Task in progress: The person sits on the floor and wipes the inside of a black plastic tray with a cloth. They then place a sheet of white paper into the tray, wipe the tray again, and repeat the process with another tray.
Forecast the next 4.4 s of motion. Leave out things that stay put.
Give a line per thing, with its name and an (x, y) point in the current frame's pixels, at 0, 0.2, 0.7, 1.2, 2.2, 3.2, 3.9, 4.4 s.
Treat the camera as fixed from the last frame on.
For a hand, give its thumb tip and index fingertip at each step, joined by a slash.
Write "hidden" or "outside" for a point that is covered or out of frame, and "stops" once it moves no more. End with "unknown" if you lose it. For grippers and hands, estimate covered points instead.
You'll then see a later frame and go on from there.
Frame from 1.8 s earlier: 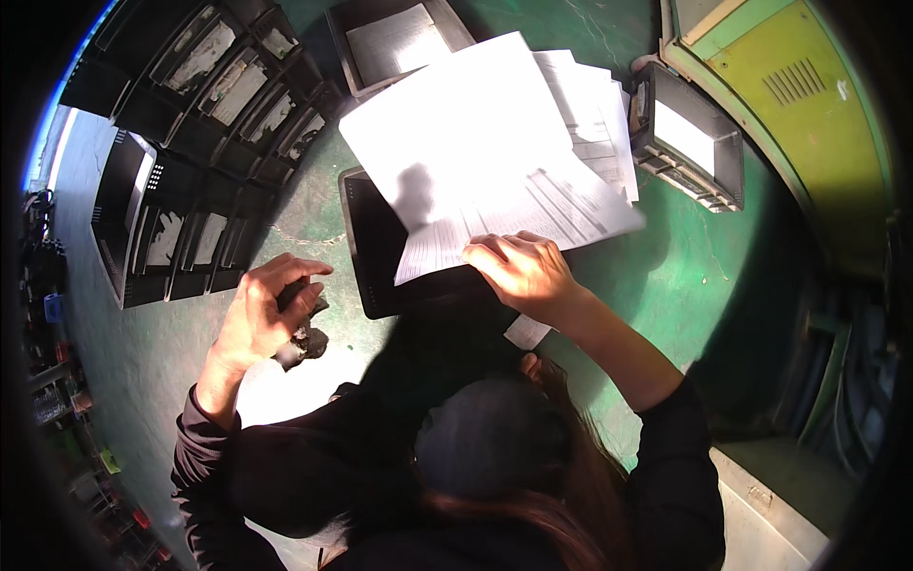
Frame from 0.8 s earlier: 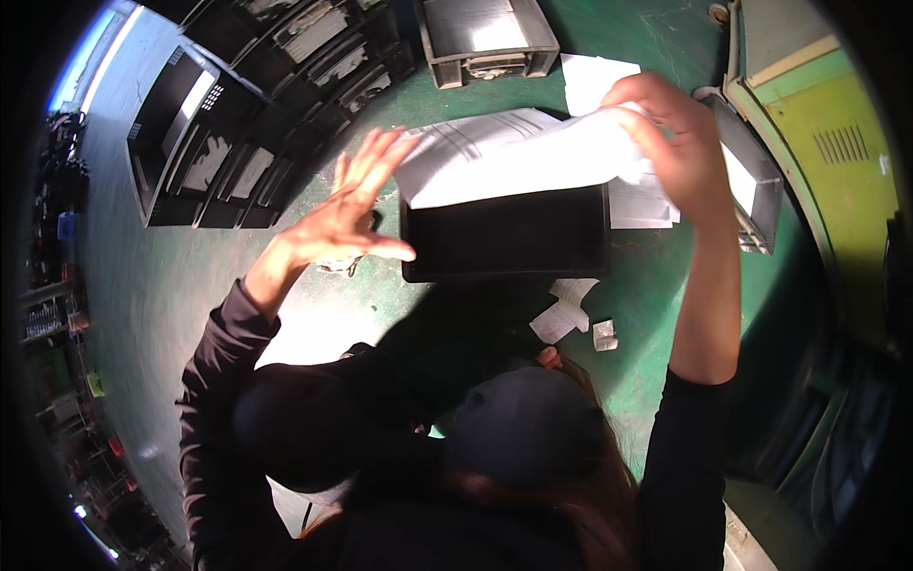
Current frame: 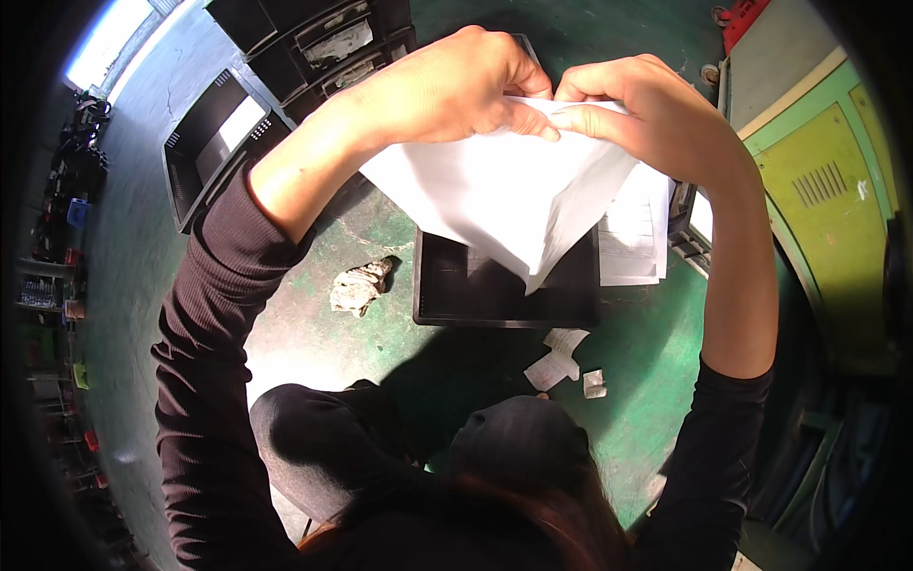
white paper sheet: (492, 193) (488, 199) (495, 203) (444, 220) (484, 163) (450, 184) (419, 156) (410, 183)
torn white paper half: hidden hidden hidden (610, 205) (635, 177) (607, 217) (612, 192) (663, 219)
left hand: (552, 135)/(533, 113) (553, 136)/(536, 114) (488, 131)/(475, 119) (448, 122)/(441, 109) (361, 91)/(346, 49) (382, 145)/(378, 95) (359, 144)/(359, 109) (365, 164)/(375, 128)
right hand: (571, 119)/(592, 115) (564, 116)/(584, 119) (669, 140)/(676, 146) (669, 164)/(669, 158) (696, 184)/(700, 169) (660, 214)/(673, 185) (658, 221)/(676, 187) (662, 260)/(682, 252)

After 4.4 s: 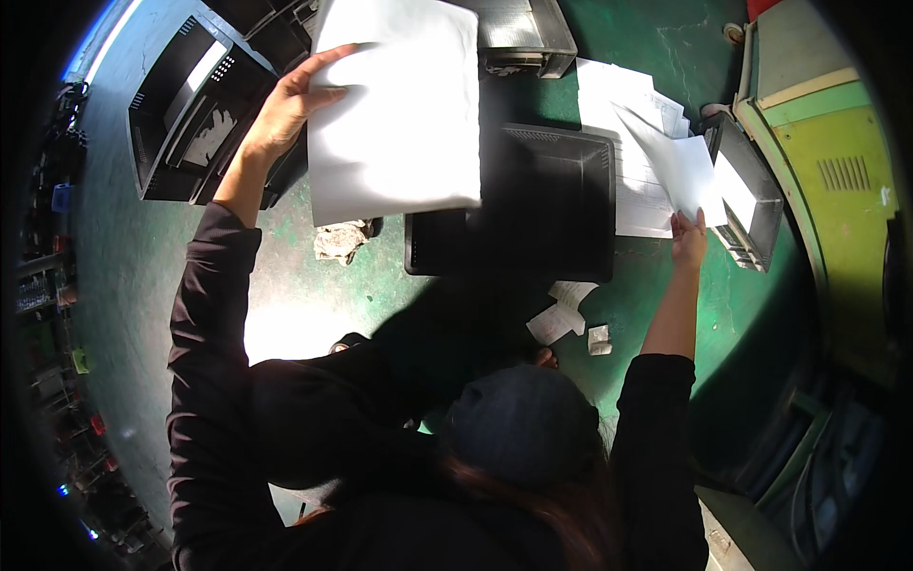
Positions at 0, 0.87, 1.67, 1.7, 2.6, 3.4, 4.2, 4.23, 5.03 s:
black plastic tray: (514, 203) (514, 203) (514, 203) (514, 203) (293, 186) (119, 118) (140, 94) stops
white paper sheet: (395, 114) (508, 198) (501, 204) (502, 204) (305, 178) (305, 178) hidden hidden hidden
torn white paper half: (676, 168) (647, 188) stops
left hand: (340, 95)/(353, 53) (425, 109)/(447, 73) (449, 253)/(475, 227) (449, 258)/(475, 231) (182, 202)/(159, 126) (124, 193)/(155, 165) (198, 277)/(214, 273) (200, 278)/(217, 274) (267, 273)/(270, 267)
right hand: (673, 212)/(693, 206) (565, 218)/(576, 215) (520, 239)/(518, 200) (524, 239)/(524, 202) (611, 166)/(588, 139) (130, 87)/(145, 100) (693, 206)/(682, 207) (704, 218)/(694, 220) (742, 208)/(728, 214)

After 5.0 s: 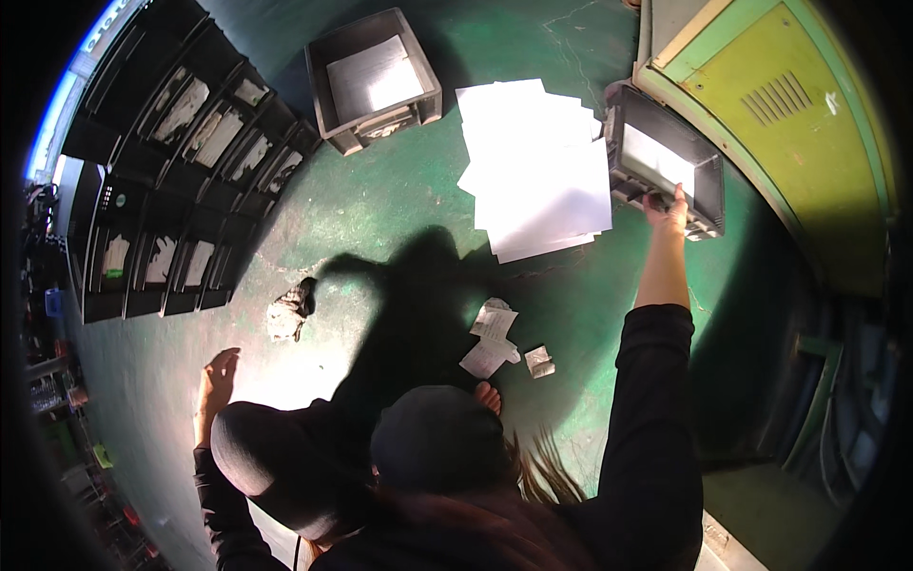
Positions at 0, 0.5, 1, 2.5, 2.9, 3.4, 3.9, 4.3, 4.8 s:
black plastic tray: (663, 161) (660, 169) (688, 150) (369, 272) (380, 294) (375, 298) (378, 290) stops
grey cloth rag: (291, 310) (291, 310) (291, 310) (291, 310) (291, 310) (291, 310) (291, 310) (297, 312) (315, 255)
white paper liner sheet: (658, 158) (658, 158) (658, 158) (658, 158) (402, 269) (406, 274) (410, 282) (566, 160) (490, 200)
left hand: (233, 359)/(236, 353) (242, 358)/(244, 350) (222, 306)/(224, 294) (301, 305)/(291, 290) (305, 307)/(298, 285) (305, 312)/(302, 295) (308, 300)/(303, 279) (298, 322)/(290, 305) (259, 254)/(265, 232)
right hand: (680, 182)/(669, 191) (615, 192)/(639, 183) (765, 182)/(751, 180) (405, 246)/(396, 235) (398, 235)/(402, 212) (409, 234)/(412, 220) (422, 252)/(409, 232) (606, 177)/(619, 167) (324, 253)/(323, 219)

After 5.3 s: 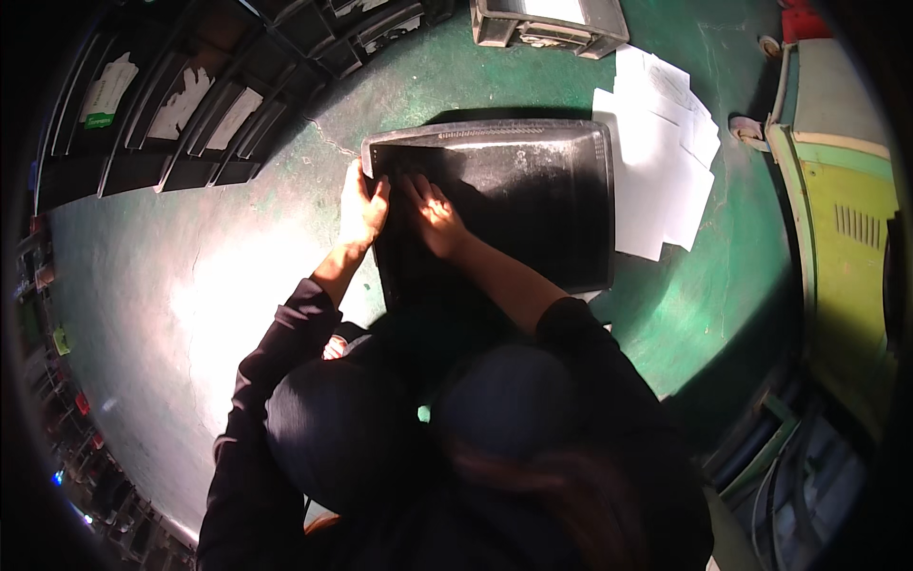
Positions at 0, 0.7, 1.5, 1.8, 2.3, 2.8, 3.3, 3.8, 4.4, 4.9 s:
grey cloth rag: (409, 197) (417, 176) (427, 198) (553, 169) (429, 230) (492, 222) (547, 253) (423, 247) (502, 167) (547, 249)
left hand: (382, 175)/(371, 152) (387, 162)/(367, 133) (393, 167)/(374, 126) (389, 172)/(371, 128) (395, 164)/(380, 114) (400, 162)/(380, 123) (398, 161)/(383, 123) (398, 162)/(382, 129) (396, 158)/(376, 123) (398, 158)/(378, 123)
right hand: (414, 215)/(409, 194) (420, 192)/(410, 171) (431, 211)/(417, 196) (559, 174)/(557, 168) (430, 239)/(418, 224) (492, 232)/(484, 221) (551, 258)/(537, 250) (426, 256)/(418, 250) (515, 163)/(512, 152) (557, 258)/(552, 237)

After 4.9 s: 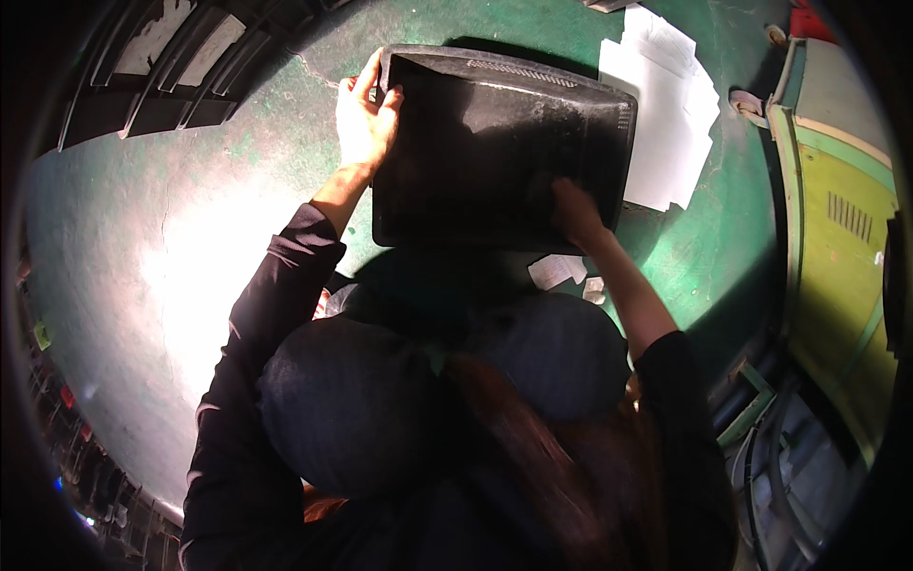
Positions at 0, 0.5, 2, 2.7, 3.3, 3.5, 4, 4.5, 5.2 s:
black plastic tray: (504, 150) (504, 148) (500, 147) (498, 143) (445, 122) stops
grey cloth rag: (549, 197) (576, 61) (442, 238) (377, 102) (459, 132) (429, 140) (420, 103) (258, 134) (380, 225)
torn white paper half: hidden hidden hidden hidden (716, 182) (686, 169) (818, 252) (662, 230) (516, 184)
left hand: (398, 91)/(379, 54) (392, 107)/(371, 67) (389, 104)/(366, 68) (316, 99)/(376, 89) (430, 120)/(448, 75) (386, 125)/(407, 81) (370, 103)/(388, 46) (164, 152)/(209, 93) (414, 190)/(431, 120)
right hand: (555, 208)/(551, 188) (553, 62)/(556, 50) (455, 270)/(444, 252) (372, 101)/(369, 75) (631, 99)/(637, 82) (680, 201)/(685, 221) (784, 213)/(789, 206) (483, 195)/(503, 178) (585, 195)/(584, 179)

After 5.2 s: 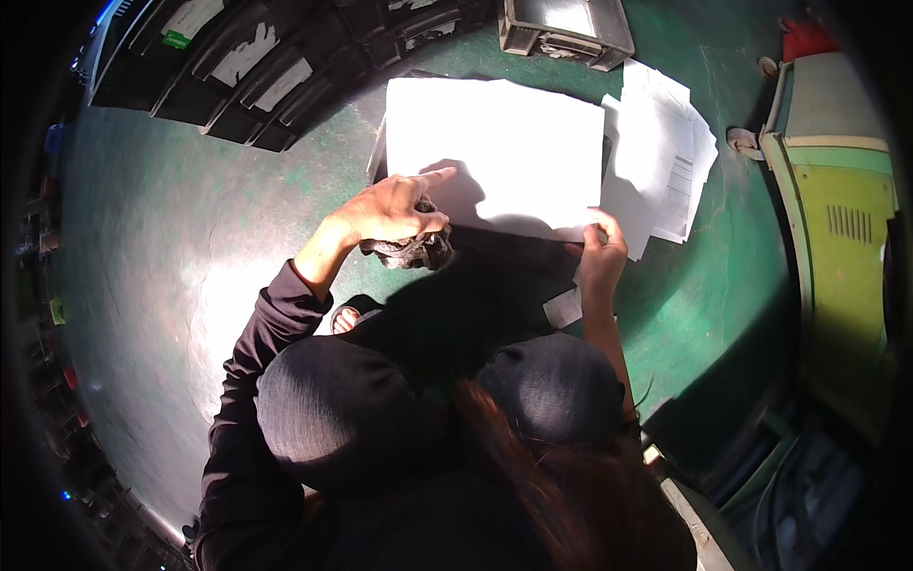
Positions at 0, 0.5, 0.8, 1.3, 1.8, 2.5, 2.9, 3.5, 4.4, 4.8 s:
black plastic tray: (492, 228) (492, 228) (492, 228) (486, 169) outside hidden hidden hidden hidden hidden
grey cloth rag: (411, 243) (371, 221) (292, 265) (200, 266) (151, 180) hidden hidden hidden (467, 117) (505, 128)
white paper liner sheet: (631, 178) (631, 178) (631, 178) (631, 178) (631, 178) (631, 178) (631, 178) (631, 178) (631, 178) (612, 182)
left hand: (440, 215)/(455, 159) (373, 183)/(403, 138) (274, 239)/(294, 183) (167, 239)/(177, 194) (144, 132)/(124, 109) (170, 86)/(155, 79) (174, 84)/(153, 79) (171, 90)/(151, 92) (463, 147)/(483, 103) (492, 142)/(496, 107)
right hand: (588, 227)/(587, 213) (477, 217)/(475, 163) (466, 220)/(469, 163) (573, 197)/(590, 187) (710, 1)/(686, 3) unknown

